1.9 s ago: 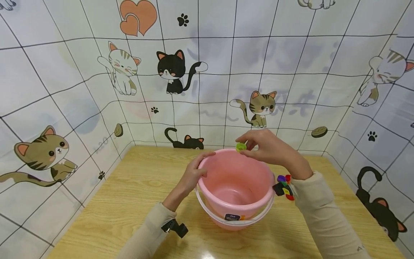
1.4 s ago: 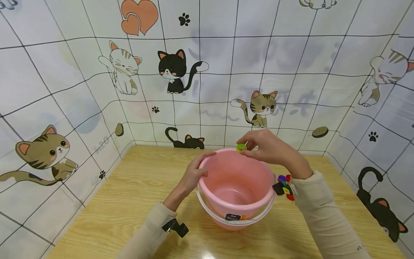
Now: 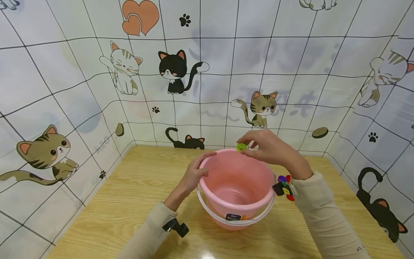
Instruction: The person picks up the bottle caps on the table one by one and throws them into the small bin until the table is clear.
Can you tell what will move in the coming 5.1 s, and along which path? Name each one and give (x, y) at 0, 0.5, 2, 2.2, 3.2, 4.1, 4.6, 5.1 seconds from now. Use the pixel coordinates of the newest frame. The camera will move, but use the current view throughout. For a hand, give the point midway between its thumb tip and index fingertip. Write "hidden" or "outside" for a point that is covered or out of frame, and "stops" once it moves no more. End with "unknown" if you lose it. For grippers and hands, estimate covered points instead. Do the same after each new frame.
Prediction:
yellow-green bottle cap: (241, 147) (241, 148) (246, 199) stops
right hand: (242, 149) (241, 150) (270, 160) (275, 164) (283, 178) (282, 186) stops

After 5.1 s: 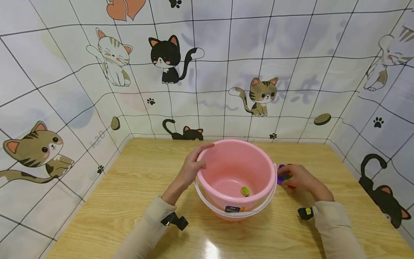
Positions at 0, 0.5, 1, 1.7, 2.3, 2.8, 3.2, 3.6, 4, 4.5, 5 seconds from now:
purple bottle cap: (280, 180) (280, 179) (280, 179) (280, 177) (280, 174) (280, 173) (280, 171) (280, 170) (280, 168) stops
right hand: (282, 179) (281, 181) (280, 180) (281, 177) (282, 174) (282, 173) (282, 172) (282, 170) (280, 168) stops

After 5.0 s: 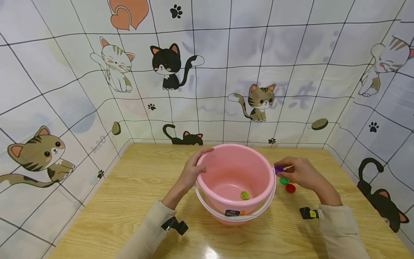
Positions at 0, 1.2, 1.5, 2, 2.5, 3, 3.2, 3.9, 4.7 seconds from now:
purple bottle cap: (278, 169) (278, 167) (278, 167) (279, 166) (279, 165) (279, 164) (279, 163) (278, 161) (276, 158)
right hand: (278, 171) (278, 169) (279, 169) (279, 168) (279, 167) (280, 166) (280, 165) (280, 164) (279, 161)

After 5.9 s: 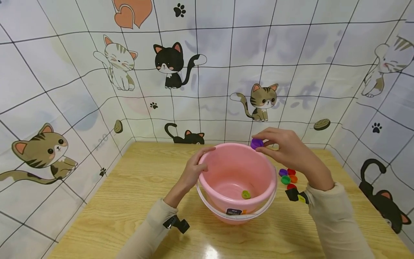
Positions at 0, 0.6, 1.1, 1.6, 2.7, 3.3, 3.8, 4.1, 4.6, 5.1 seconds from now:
purple bottle cap: (257, 144) (247, 142) (243, 140) (239, 140) (237, 141) (237, 141) (236, 142) (228, 191) stops
right hand: (258, 147) (249, 144) (245, 141) (241, 141) (240, 141) (240, 141) (239, 141) (239, 142) (239, 142) (248, 143)

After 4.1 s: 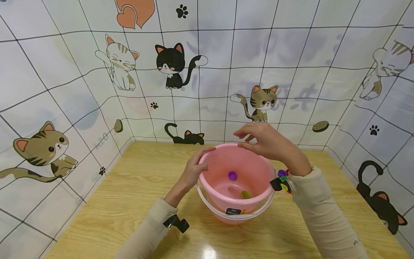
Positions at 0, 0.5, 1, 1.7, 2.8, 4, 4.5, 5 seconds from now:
right hand: (239, 142) (240, 142) (248, 144) (267, 150) (285, 175) (290, 184) (290, 186) (290, 188)

